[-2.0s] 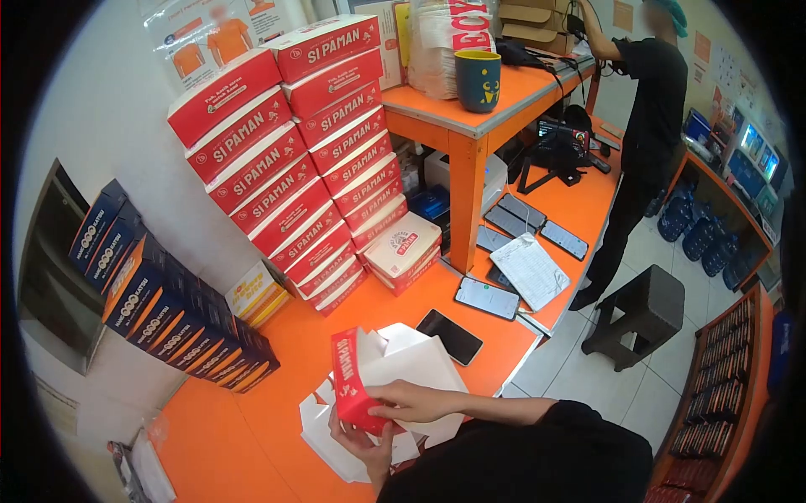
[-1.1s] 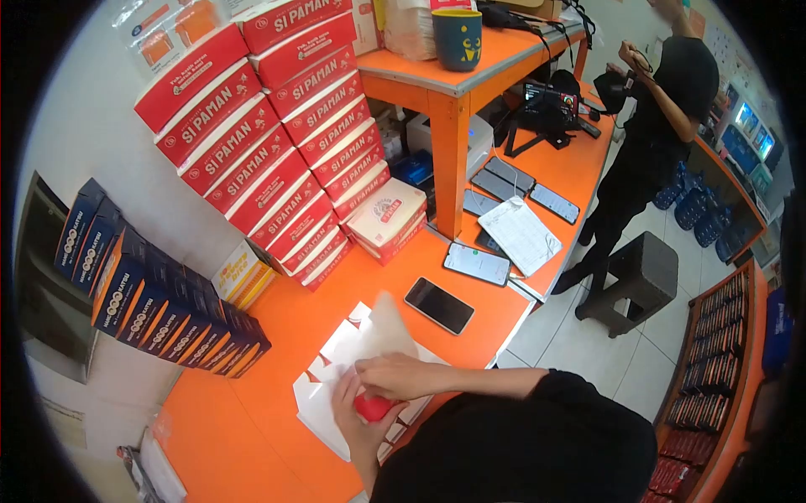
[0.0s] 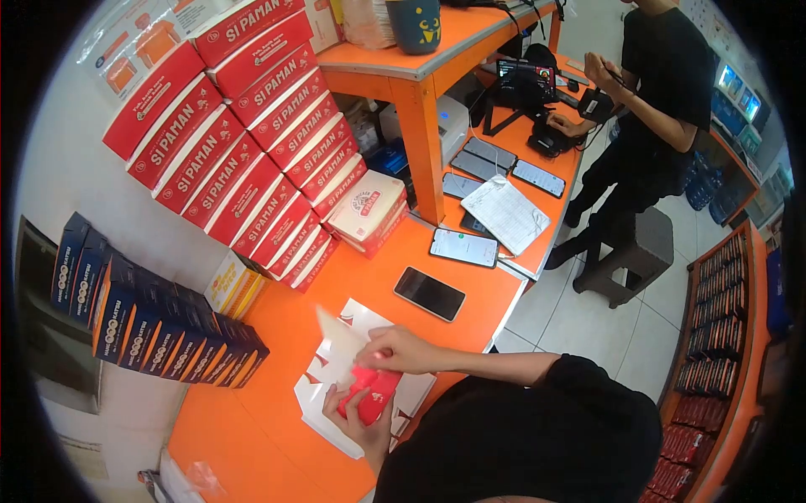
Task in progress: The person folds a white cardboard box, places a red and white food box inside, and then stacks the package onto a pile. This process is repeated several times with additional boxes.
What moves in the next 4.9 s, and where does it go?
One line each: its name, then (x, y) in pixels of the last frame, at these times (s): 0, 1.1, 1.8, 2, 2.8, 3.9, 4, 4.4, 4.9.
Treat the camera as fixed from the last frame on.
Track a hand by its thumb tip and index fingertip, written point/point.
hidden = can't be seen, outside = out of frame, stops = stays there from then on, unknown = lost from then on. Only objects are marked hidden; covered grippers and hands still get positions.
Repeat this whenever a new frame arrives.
red and white food box: (358, 371) (371, 372) (378, 375) (379, 370) (367, 369) (364, 193) stops
red and white food box: (353, 384) (353, 384) (353, 384) (353, 384) (353, 384) (366, 374) (367, 374) (366, 368) (318, 350)
left hand: (389, 397)/(366, 393) (343, 406)/(336, 397) (378, 410)/(351, 397) (376, 411)/(356, 397) (382, 405)/(367, 394) (396, 400)/(395, 405) (385, 397)/(385, 402) (355, 395)/(351, 402) (355, 407)/(316, 408)
right hand: (367, 366)/(361, 365) (400, 352)/(371, 339) (406, 379)/(380, 357) (408, 379)/(386, 365) (393, 373)/(350, 363) (449, 377)/(431, 372) (442, 372)/(429, 369) (365, 386)/(360, 379) (372, 423)/(352, 401)

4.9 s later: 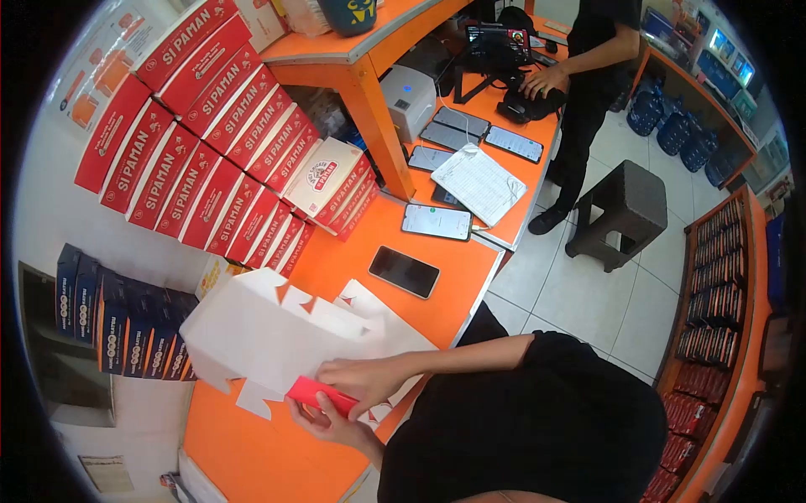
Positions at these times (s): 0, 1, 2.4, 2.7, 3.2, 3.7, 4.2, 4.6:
red and white food box: (280, 342) (269, 353) (357, 337) (362, 343) (362, 349) (362, 359) (369, 361) (370, 355)
left hand: (322, 393)/(289, 395) (259, 428)/(253, 404) (386, 375)/(357, 361) (398, 368)/(368, 362) (289, 383)/(281, 370) (326, 393)/(311, 380) (359, 386)/(334, 379) (375, 390)/(349, 379)
right hand: (339, 407)/(319, 387) (353, 380)/(342, 358) (344, 340)/(328, 328) (363, 346)/(362, 334) (371, 286)/(379, 300) (376, 318)/(352, 307) (393, 346)/(369, 325) (403, 363)/(376, 344)

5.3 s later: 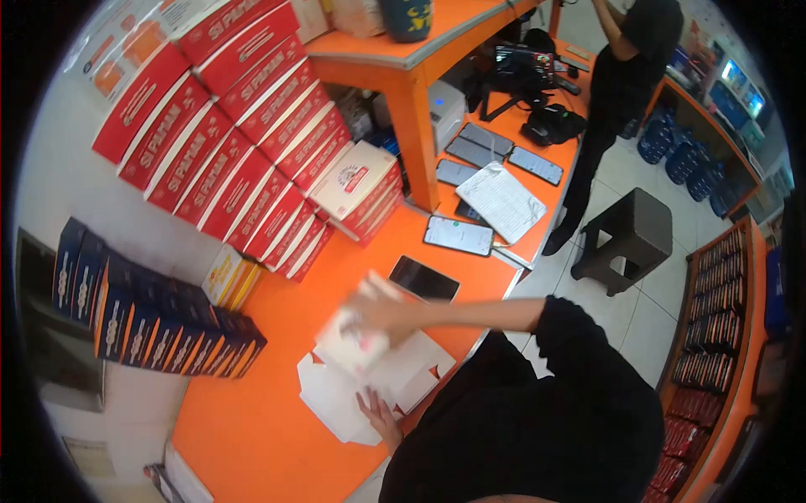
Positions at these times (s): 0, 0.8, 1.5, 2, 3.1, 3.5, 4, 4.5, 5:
red and white food box: (363, 327) (339, 169) stops
red and white food box: (371, 380) (371, 380) (371, 380) (371, 380) (365, 362) (366, 362) (343, 371) (307, 355) (347, 337)
left hand: (382, 399)/(355, 390) (414, 395)/(408, 384) (384, 380)/(389, 373) (306, 401)/(316, 375) (396, 384)/(396, 389) (384, 380)/(385, 386) (368, 380)/(367, 387) (348, 390)/(317, 388) (383, 398)/(352, 383)
right hand: (390, 350)/(346, 329) (366, 299)/(364, 291) (402, 356)/(408, 362) (401, 398)/(358, 393) (426, 355)/(429, 347) (426, 362)/(423, 356) (385, 381)/(382, 377) (371, 400)/(367, 390) (363, 369)/(352, 347)

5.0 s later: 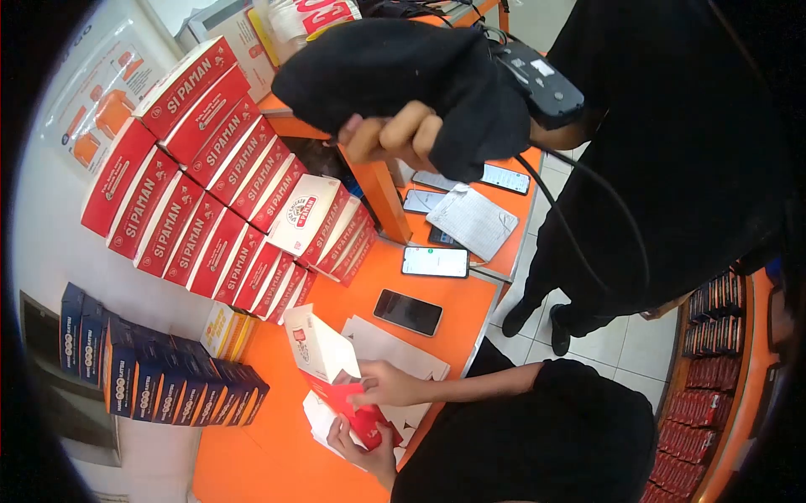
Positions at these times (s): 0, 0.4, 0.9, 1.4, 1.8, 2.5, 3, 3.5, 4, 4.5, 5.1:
red and white food box: (334, 375) (366, 381) (306, 373) (386, 380) (329, 408) (364, 381) (363, 383) (371, 414) (372, 391) (377, 391) (385, 392)
left hand: (377, 427)/(344, 416) (360, 432)/(322, 433) (288, 454)/(282, 437) (382, 407)/(335, 407) (354, 417)/(311, 421) (395, 407)/(369, 399) (397, 408)/(370, 404) (326, 421)/(310, 413) (359, 421)/(353, 416) (373, 419)/(350, 412) (385, 424)/(357, 414)
right hand: (351, 402)/(339, 383) (360, 418)/(350, 395) (381, 411)/(378, 394) (362, 409)/(344, 392) (352, 404)/(328, 382) (372, 381)/(372, 371) (371, 386)/(367, 379) (367, 382)/(378, 369) (390, 362)/(373, 357) (403, 371)/(376, 362) (417, 394)/(380, 356)

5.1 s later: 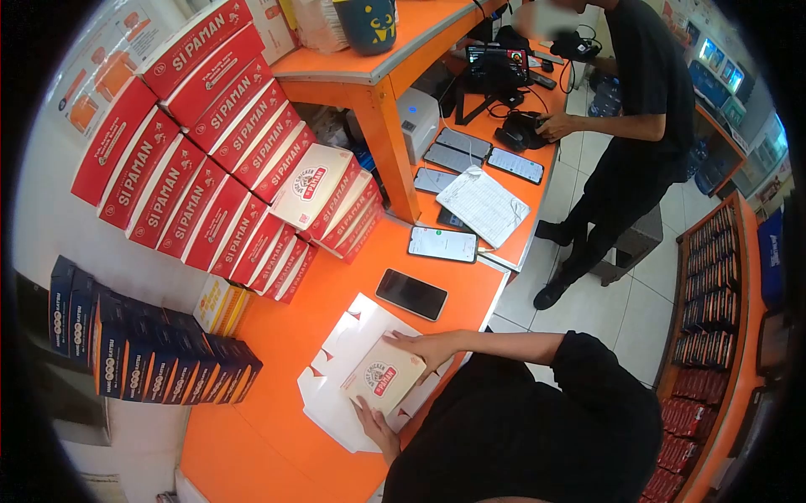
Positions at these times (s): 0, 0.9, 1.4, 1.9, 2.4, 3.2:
red and white food box: (384, 376) (382, 370) (313, 241) (296, 170) (303, 169) (303, 169)
red and white food box blank: (361, 375) (361, 375) (361, 375) (361, 375) (363, 377) (306, 378)
left hand: (383, 410)/(354, 398) (377, 408)/(368, 397) (419, 399)/(402, 390) (410, 395)/(409, 389) (379, 392)/(382, 394) (336, 410)/(320, 417)
right hand: (418, 380)/(382, 339) (414, 385)/(374, 359) (346, 251)/(281, 253) (300, 176)/(299, 175) (423, 377)/(415, 364) (359, 397)/(347, 390)

